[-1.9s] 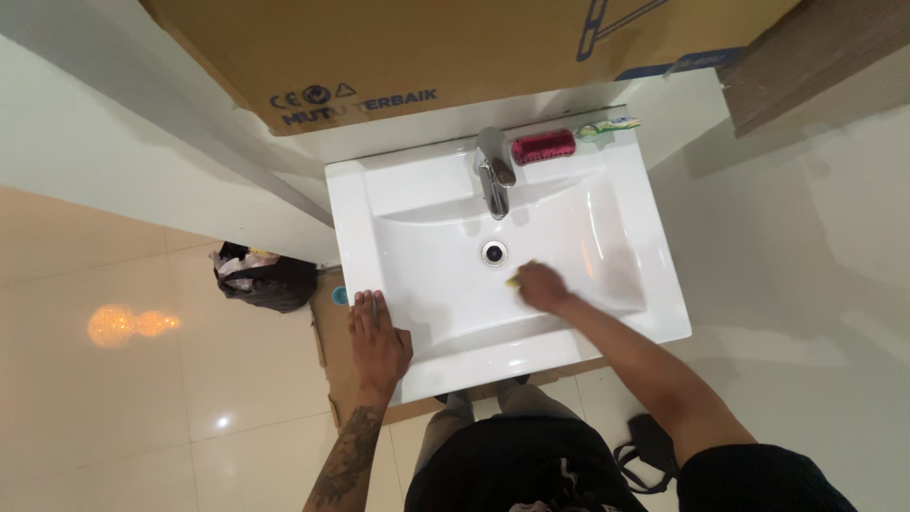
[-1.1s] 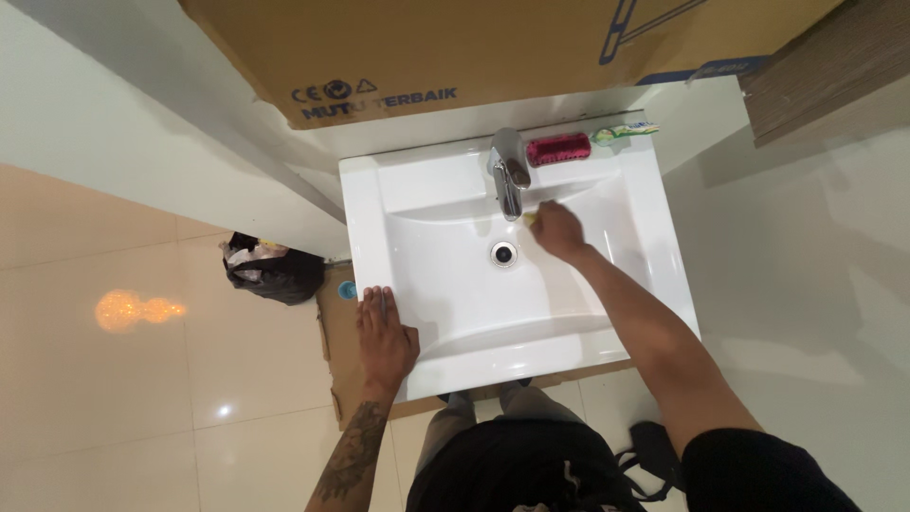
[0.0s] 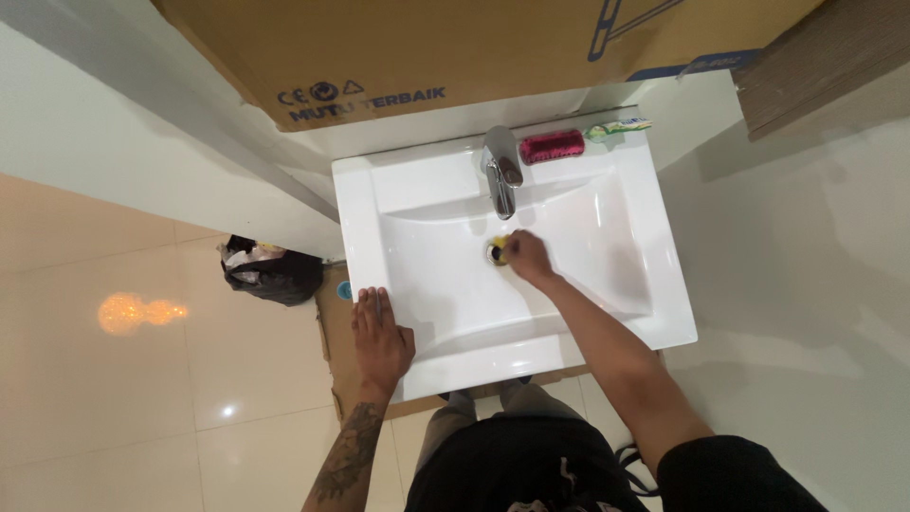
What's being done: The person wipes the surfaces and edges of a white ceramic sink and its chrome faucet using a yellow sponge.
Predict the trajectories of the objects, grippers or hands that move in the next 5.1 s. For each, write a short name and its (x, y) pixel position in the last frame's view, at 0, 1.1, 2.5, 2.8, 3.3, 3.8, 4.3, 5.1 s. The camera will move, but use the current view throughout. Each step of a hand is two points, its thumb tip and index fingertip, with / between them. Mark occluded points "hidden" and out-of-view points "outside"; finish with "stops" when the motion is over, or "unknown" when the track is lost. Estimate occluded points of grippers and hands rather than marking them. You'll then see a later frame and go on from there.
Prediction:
yellow and green sponge: (499, 250) (562, 204) (463, 224) (405, 226) (571, 198) (407, 228) (423, 335) (628, 220)
left hand: (397, 326)/(378, 292) (399, 327)/(380, 292) (400, 328)/(380, 292) (400, 329)/(380, 293) (388, 347)/(383, 315) (392, 356)/(385, 322) (387, 350)/(384, 320) (398, 318)/(385, 291)
right hand: (505, 248)/(505, 248) (556, 225)/(555, 210) (467, 239)/(451, 219) (414, 249)/(401, 224) (565, 221)/(564, 200) (406, 240)/(399, 229) (425, 334)/(428, 334) (617, 246)/(617, 237)

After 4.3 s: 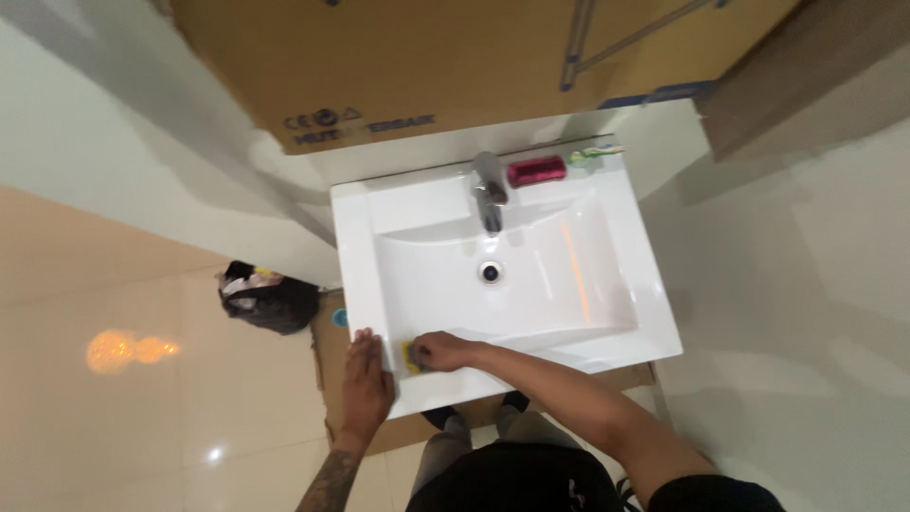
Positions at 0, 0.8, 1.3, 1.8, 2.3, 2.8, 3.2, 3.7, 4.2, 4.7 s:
yellow and green sponge: (415, 356) (610, 239) (497, 322) (483, 248) (455, 294) (543, 241) (486, 308) (436, 304) (463, 267) (533, 271)
left hand: (379, 367)/(376, 337) (390, 335)/(377, 309) (387, 334)/(373, 306) stops
right hand: (417, 354)/(420, 354) (601, 264)/(601, 256) (504, 325)/(498, 313) (494, 264)/(477, 248) (474, 318)/(456, 302) (545, 269)/(540, 246) (484, 322)/(478, 312) (441, 307)/(435, 298) (462, 304)/(444, 285) (520, 292)/(519, 282)

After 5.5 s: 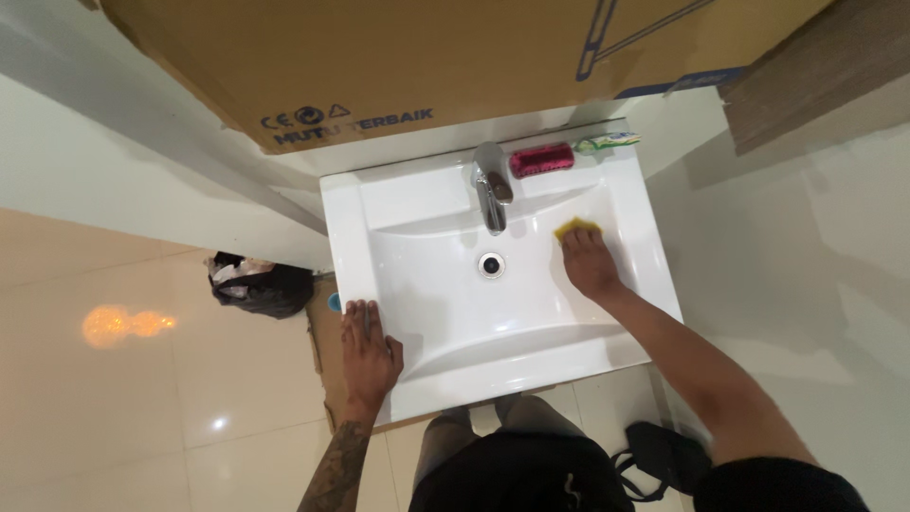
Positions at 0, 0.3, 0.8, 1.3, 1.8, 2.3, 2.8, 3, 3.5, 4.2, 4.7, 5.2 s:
yellow and green sponge: (576, 232) (619, 235) (616, 174) (634, 237) (646, 345) (658, 351) (522, 391) (449, 418) (596, 369) (642, 223) (634, 208) (661, 325)
left hand: (387, 337)/(370, 305) (384, 336)/(369, 303) (388, 336)/(369, 305) (386, 343)/(372, 312) (393, 351)/(376, 319) (400, 367)/(382, 334) (397, 378)/(385, 347) (395, 379)/(383, 349) (396, 369)/(385, 340) (396, 360)/(375, 335) stops
right hand: (571, 254)/(570, 239) (603, 268)/(608, 248) (596, 203)/(614, 169) (614, 266)/(630, 230) (654, 363)/(653, 341) (651, 375)/(665, 352) (506, 427)/(524, 392) (441, 458)/(445, 422) (571, 405)/(594, 364) (612, 252)/(641, 213) (609, 239)/(635, 198) (627, 356)/(661, 320)

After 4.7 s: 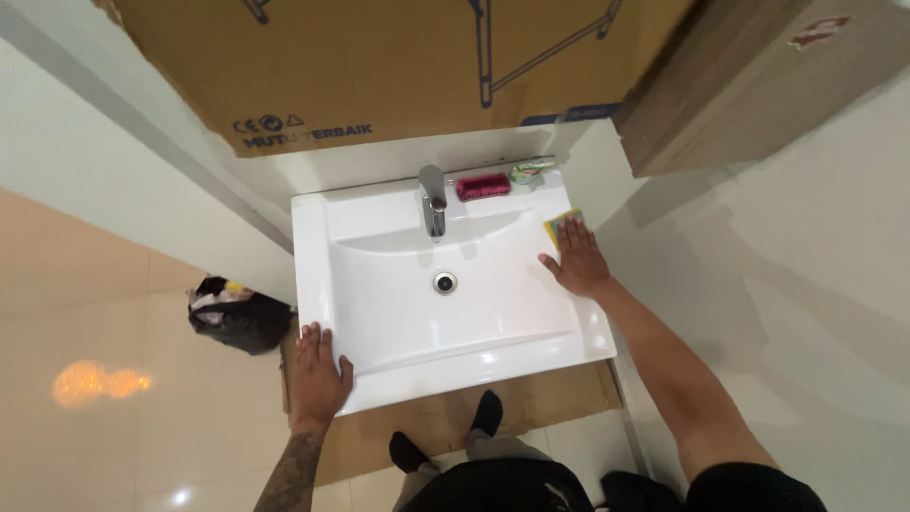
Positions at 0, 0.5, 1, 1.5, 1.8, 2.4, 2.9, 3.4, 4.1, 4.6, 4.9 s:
yellow and green sponge: (564, 229) (588, 330) (447, 372) (361, 396) (336, 398) (310, 266) (306, 222) (314, 314) (320, 392) (321, 391) (319, 342)
left hand: (342, 357)/(325, 330) (343, 357)/(327, 329) (336, 372)/(331, 344) (388, 432)/(377, 390) (372, 434)/(354, 398) (346, 285)/(320, 262) (342, 237)/(312, 215) (351, 337)/(325, 309) (363, 421)/(331, 388) (360, 421)/(331, 392) (355, 367)/(331, 343)
right hand: (544, 255)/(567, 222) (558, 359)/(589, 326) (427, 425)/(445, 368) (391, 422)/(381, 393) (521, 343)/(520, 320) (545, 334)/(558, 310) stops

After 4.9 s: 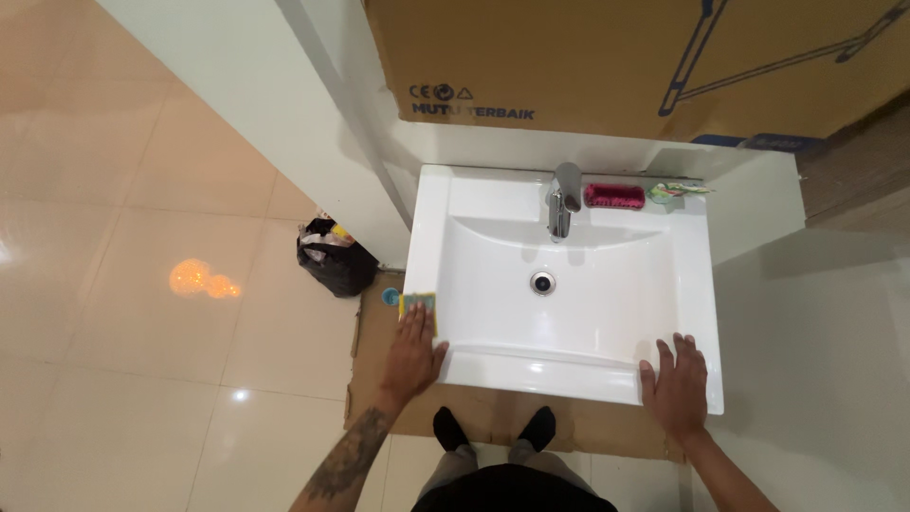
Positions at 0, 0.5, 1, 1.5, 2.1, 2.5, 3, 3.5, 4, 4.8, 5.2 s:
yellow and green sponge: (417, 307) (429, 215) (438, 179) (511, 196) (513, 188) (478, 185) (443, 176) (423, 229) (411, 357) (553, 386) (576, 384)
left hand: (445, 341)/(427, 311) (455, 247)/(440, 218) (471, 209)/(449, 182) (532, 232)/(522, 202) (534, 221)/(522, 192) (513, 214)/(488, 188) (479, 204)/(453, 176) (455, 261)/(428, 229) (446, 397)/(417, 355) (529, 405)/(515, 356) (441, 322)/(416, 286)
right hand: (644, 365)/(663, 343) (643, 367)/(664, 347) (644, 366)/(663, 345) (646, 367)/(664, 346) (646, 366)/(665, 346) (645, 368)/(663, 347) (645, 366)/(663, 345) (645, 368)/(662, 348) (644, 371)/(662, 349) (605, 391)/(606, 369) (559, 424)/(562, 384)

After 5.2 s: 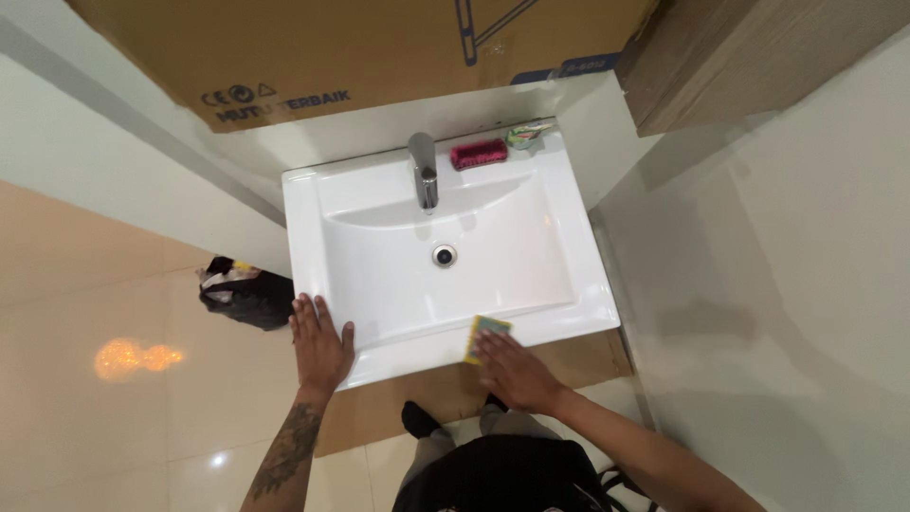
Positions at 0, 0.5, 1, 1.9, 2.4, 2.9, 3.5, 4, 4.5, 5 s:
yellow and green sponge: (486, 338) (579, 252) (553, 150) (562, 291) (459, 321) (434, 318) (438, 291) (367, 235) (511, 194) (352, 231)
right hand: (483, 381)/(477, 343) (567, 291)/(577, 254) (533, 184)/(548, 151) (553, 318)/(557, 302) (444, 328)/(458, 326) (438, 321)/(442, 319) (440, 298)/(441, 296) (381, 253)/(365, 233) (510, 215)/(511, 207) (359, 246)/(354, 231)

